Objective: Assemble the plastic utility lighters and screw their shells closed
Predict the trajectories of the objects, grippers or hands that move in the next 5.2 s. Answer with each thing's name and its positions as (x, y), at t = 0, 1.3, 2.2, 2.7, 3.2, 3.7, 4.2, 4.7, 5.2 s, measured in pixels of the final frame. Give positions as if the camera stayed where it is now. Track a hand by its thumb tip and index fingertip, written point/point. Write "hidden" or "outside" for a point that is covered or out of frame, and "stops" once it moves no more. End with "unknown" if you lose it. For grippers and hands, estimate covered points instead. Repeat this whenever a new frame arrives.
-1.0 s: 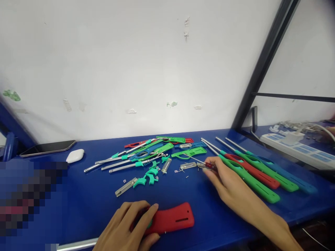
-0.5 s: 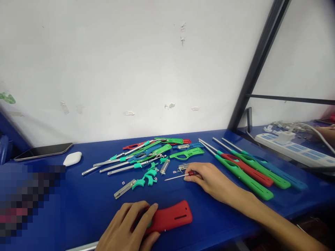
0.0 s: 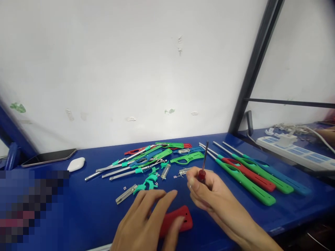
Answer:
screwdriver with dark red handle: (203, 169) (224, 184) (222, 190) (213, 188) (199, 190) (194, 189) stops
left hand: (179, 212)/(180, 192) (181, 200)/(185, 210) (179, 201)/(184, 209) (181, 205)/(186, 213) (181, 209)/(186, 216) (179, 214)/(188, 216) (181, 217)/(187, 209) (181, 217)/(187, 211) (184, 216)/(188, 211)
right hand: (186, 175)/(188, 187) (223, 175)/(232, 186) (219, 180)/(228, 187) (208, 184)/(208, 170) (192, 189)/(187, 173) (192, 185)/(179, 174) (187, 190)/(180, 178) (188, 194)/(181, 185) (195, 184)/(183, 175)

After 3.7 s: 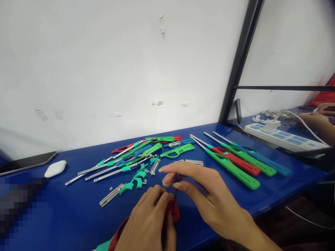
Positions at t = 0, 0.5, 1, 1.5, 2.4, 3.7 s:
screwdriver with dark red handle: (176, 187) (175, 188) (174, 189) (175, 189) (176, 193) (179, 195)
left hand: (166, 211)/(176, 211) (170, 212)/(176, 203) (170, 212)/(176, 205) (172, 211)/(177, 206) (172, 213)/(177, 208) (172, 213)/(177, 204)
right hand: (176, 182)/(160, 173) (170, 188)/(160, 177) (171, 192)/(160, 185) (179, 181)/(163, 173) (181, 187)/(163, 183) (183, 190)/(163, 183)

